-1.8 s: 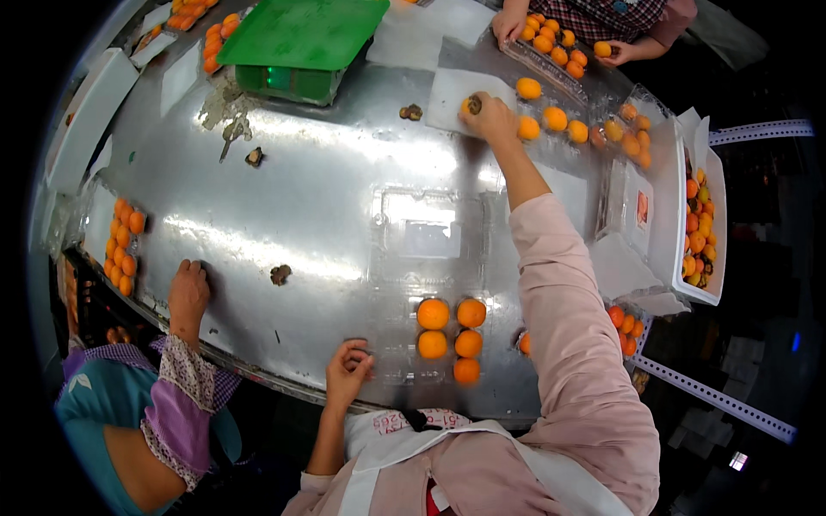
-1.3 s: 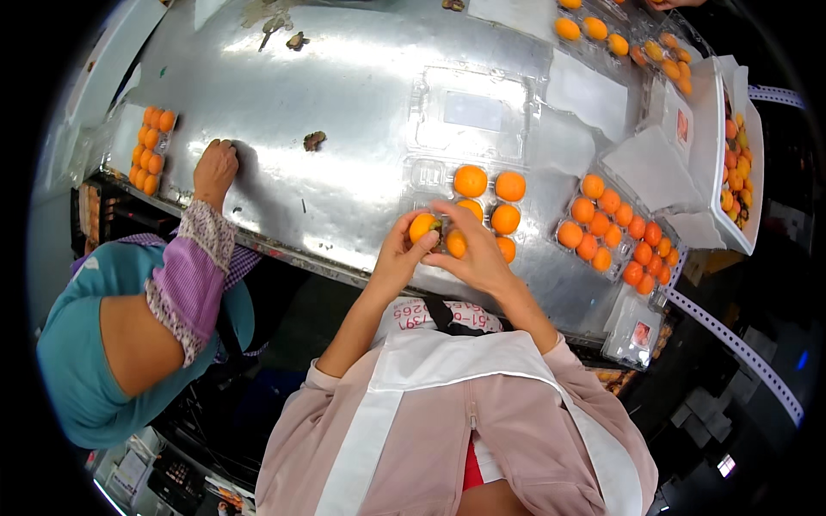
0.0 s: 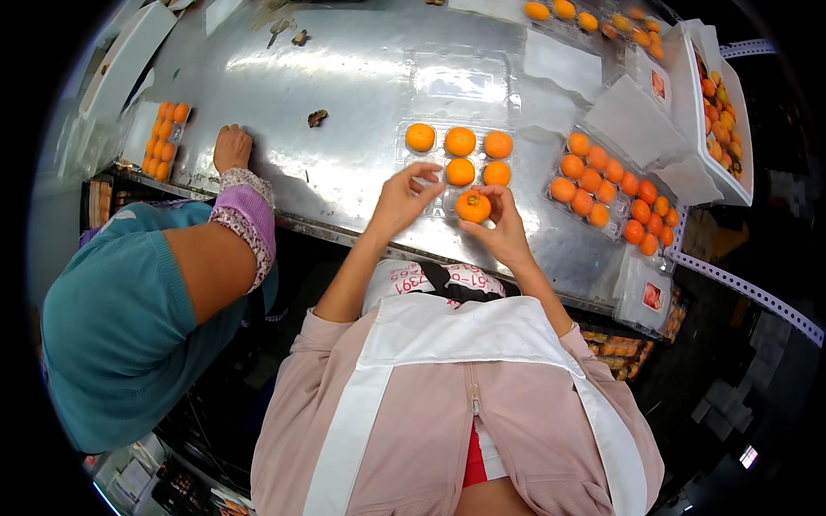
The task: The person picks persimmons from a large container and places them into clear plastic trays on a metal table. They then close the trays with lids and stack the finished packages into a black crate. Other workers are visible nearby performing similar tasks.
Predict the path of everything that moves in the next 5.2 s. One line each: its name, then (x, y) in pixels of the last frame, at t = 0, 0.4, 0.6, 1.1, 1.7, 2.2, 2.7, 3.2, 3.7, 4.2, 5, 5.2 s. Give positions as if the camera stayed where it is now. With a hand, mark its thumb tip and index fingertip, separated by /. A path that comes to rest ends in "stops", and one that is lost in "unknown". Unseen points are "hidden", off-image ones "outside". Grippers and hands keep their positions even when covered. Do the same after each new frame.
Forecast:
orange persimmon: (472, 206) (464, 204) (462, 207) (465, 196) (498, 189) (761, 118) hidden hidden hidden hidden hidden hidden
left hand: (439, 187)/(437, 168) (447, 208)/(447, 195) (452, 204)/(455, 191) (413, 196)/(411, 186) (406, 203)/(406, 195) (397, 199)/(397, 192) (388, 206)/(381, 195) (381, 206)/(372, 192) (361, 211)/(352, 205) (364, 210)/(353, 206) (367, 208)/(355, 204) (408, 142)/(390, 114)
right hand: (464, 225)/(478, 194) (462, 226)/(473, 182) (460, 228)/(471, 183) (463, 215)/(471, 178) (500, 206)/(501, 166) (762, 126)/(754, 123) (624, 189)/(616, 182) (625, 187)/(618, 179) (726, 125)/(730, 136) (755, 146)/(746, 136) (739, 123)/(743, 125) (717, 114)/(728, 119)

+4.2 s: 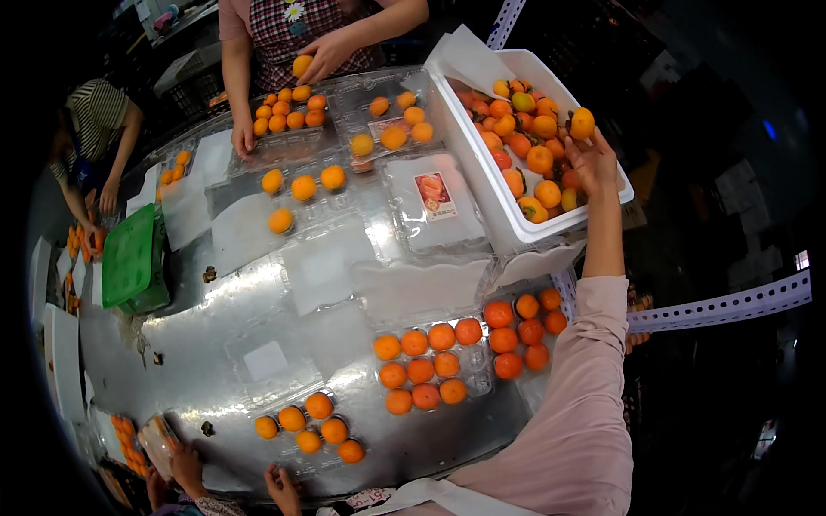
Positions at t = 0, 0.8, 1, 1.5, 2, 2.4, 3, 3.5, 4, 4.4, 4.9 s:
yellow persimmon with leafy calyx: (582, 124) hidden hidden hidden (408, 403) (373, 463) (347, 459) (327, 454) (283, 442) stops
yellow persimmon with leafy calyx: hidden hidden hidden (561, 101) (373, 390) (342, 451) (322, 457) stops
yellow-orange persimmon without leaves: (303, 66) (303, 66) (303, 66) (302, 253) (296, 434) (298, 461) (283, 473) (285, 473) (280, 481) (281, 484) (282, 477)
left hand: (282, 470)/(276, 466) (281, 470)/(274, 467) (255, 447)/(229, 439) (309, 260)/(287, 242) (267, 418)/(297, 414) (274, 464)/(293, 450) (283, 477)/(276, 457) (301, 477)/(278, 458) (299, 480)/(276, 466) (302, 480)/(275, 468) (303, 480)/(269, 464)
right hand: (594, 125)/(577, 120) (560, 113)/(568, 106) (534, 126)/(550, 114) (565, 105)/(574, 97) (397, 370)/(367, 379) (355, 439)/(332, 444) (334, 463)/(324, 443) (316, 447)/(307, 447) (289, 455)/(271, 436) (292, 463)/(273, 445) (293, 468)/(291, 456)

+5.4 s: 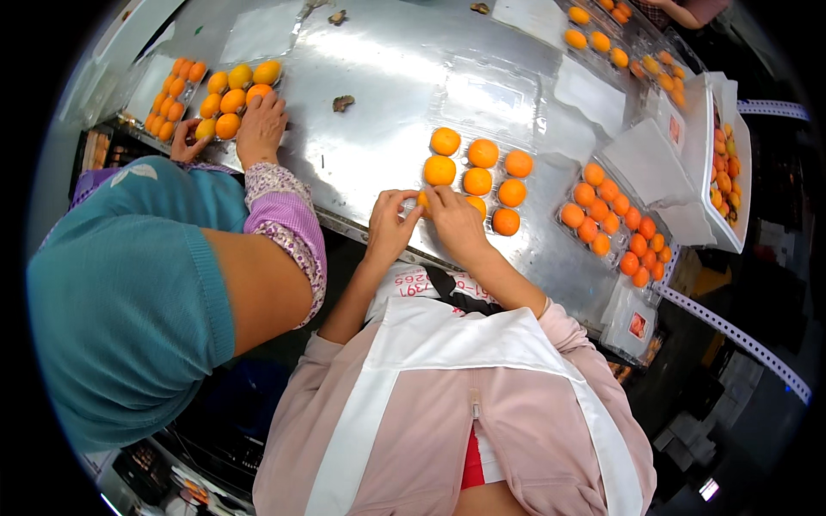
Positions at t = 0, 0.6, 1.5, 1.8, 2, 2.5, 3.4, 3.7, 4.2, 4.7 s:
yellow-orange persimmon with dark calyx: (444, 141) (444, 141) (444, 141) (444, 141) (444, 141) (444, 141) (456, 126) (458, 123) (454, 122) (464, 122)
yellow persimmon with leafy calyx: (439, 170) (439, 170) (439, 170) (439, 170) (439, 170) (439, 170) (439, 148) (438, 144) (434, 143) (445, 137)
yellow persimmon with leafy calyx: (474, 208) (474, 208) (474, 208) (474, 208) (474, 208) (474, 208) (458, 197) (454, 194) (455, 196) (462, 194)
yellow-orange persimmon without leaves: (426, 203) (438, 200) (438, 200) (438, 200) (438, 200) (438, 200) (427, 176) (425, 172) (423, 172) (427, 161)
clear labelled clamshell tray of yellow-orange persimmons: (476, 182) (480, 181) (486, 182) (471, 180) (473, 179) (469, 175) (470, 171) (467, 169) stops
left hand: (421, 209)/(418, 194) (440, 181)/(429, 144) (387, 163)/(388, 159) (413, 201)/(397, 193) (423, 216)/(418, 212) (419, 200)/(423, 201) (457, 217)/(458, 220) (452, 214)/(453, 218) (447, 212)/(449, 217) (427, 201)/(429, 207)
right hand: (431, 212)/(432, 195) (499, 146)/(528, 126) (536, 206)/(537, 181) (520, 242)/(507, 214) (517, 245)/(506, 216) (501, 246)/(495, 213) (489, 238)/(487, 238) (486, 237)/(483, 236) (477, 233)/(477, 233) (497, 229)/(491, 221)

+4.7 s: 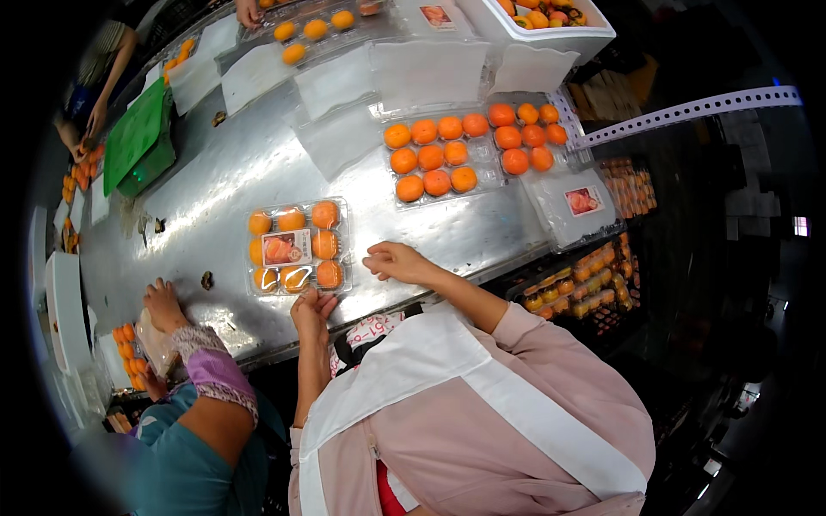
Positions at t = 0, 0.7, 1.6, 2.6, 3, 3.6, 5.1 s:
left hand: (310, 288)/(317, 290) (292, 320)/(276, 315) (280, 323)/(262, 316) (276, 322)/(258, 315) (275, 325)/(260, 317) (275, 323)/(260, 316) (285, 329)/(269, 323)
right hand: (364, 262)/(367, 254) (433, 199)/(441, 179) (465, 130)/(479, 115) (550, 130)/(560, 122) (543, 115)/(553, 108) (534, 160)/(552, 160) (478, 136)/(486, 120)

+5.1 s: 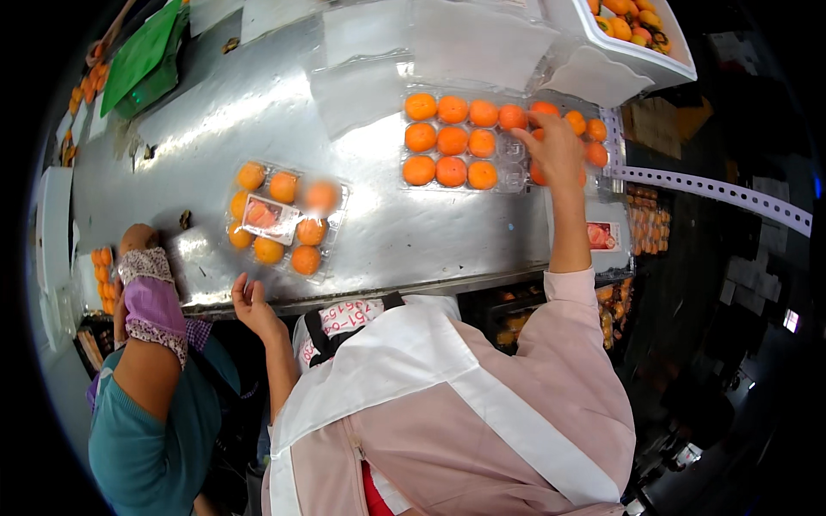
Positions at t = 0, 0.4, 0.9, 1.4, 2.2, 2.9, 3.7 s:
red-orange persimmon with green calyx: (452, 141) (450, 139) (454, 135) (499, 140) (596, 175) (591, 177) (594, 182)
left hand: (259, 284)/(244, 274) (261, 286)/(245, 277) (261, 285)/(247, 277) (258, 285)/(245, 275) (269, 257)/(260, 246) (514, 214)/(512, 202) (536, 180)/(539, 183)
right hand: (519, 134)/(533, 118) (452, 147)/(458, 129) (461, 137)/(465, 121) (529, 134)/(492, 126) (590, 181)/(603, 162) (579, 177)/(590, 156) (634, 105)/(631, 101)

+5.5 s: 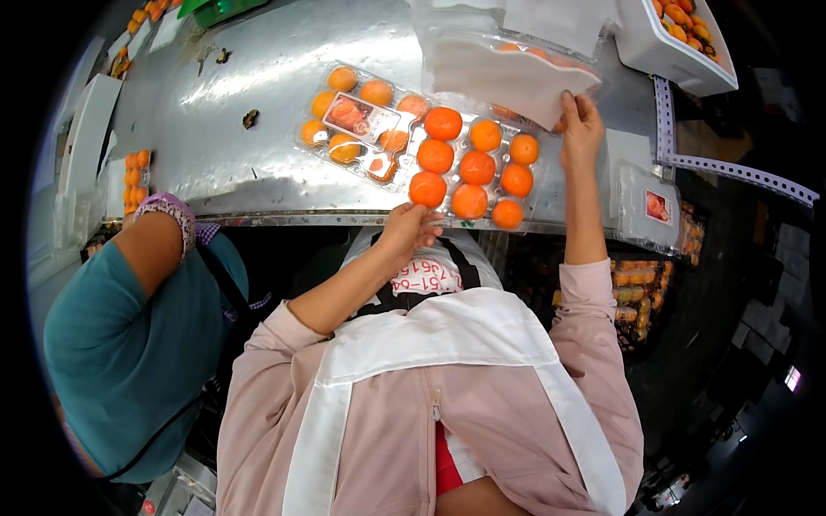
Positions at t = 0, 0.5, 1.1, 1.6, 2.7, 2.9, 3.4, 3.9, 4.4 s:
foam-lined clear clamshell tray of red-orange persimmons: (476, 168) (482, 162) (486, 158) (491, 155) (493, 153) (496, 156) (503, 157) (409, 97) (368, 116)
left hand: (426, 208)/(431, 207) (426, 196)/(416, 205) (435, 193)/(430, 192) (443, 189)/(434, 189) (459, 184)/(463, 187) (462, 187)/(467, 190) (485, 199)/(488, 199) (385, 156)/(390, 149) (276, 122)/(286, 130)
right hand: (563, 95)/(565, 90) (576, 145)/(581, 129) (526, 227)/(534, 200) (491, 218)/(485, 210) (513, 221)/(505, 216) (514, 214)/(506, 211) (524, 210)/(519, 207) (443, 163)/(437, 162) (436, 175)/(434, 177)

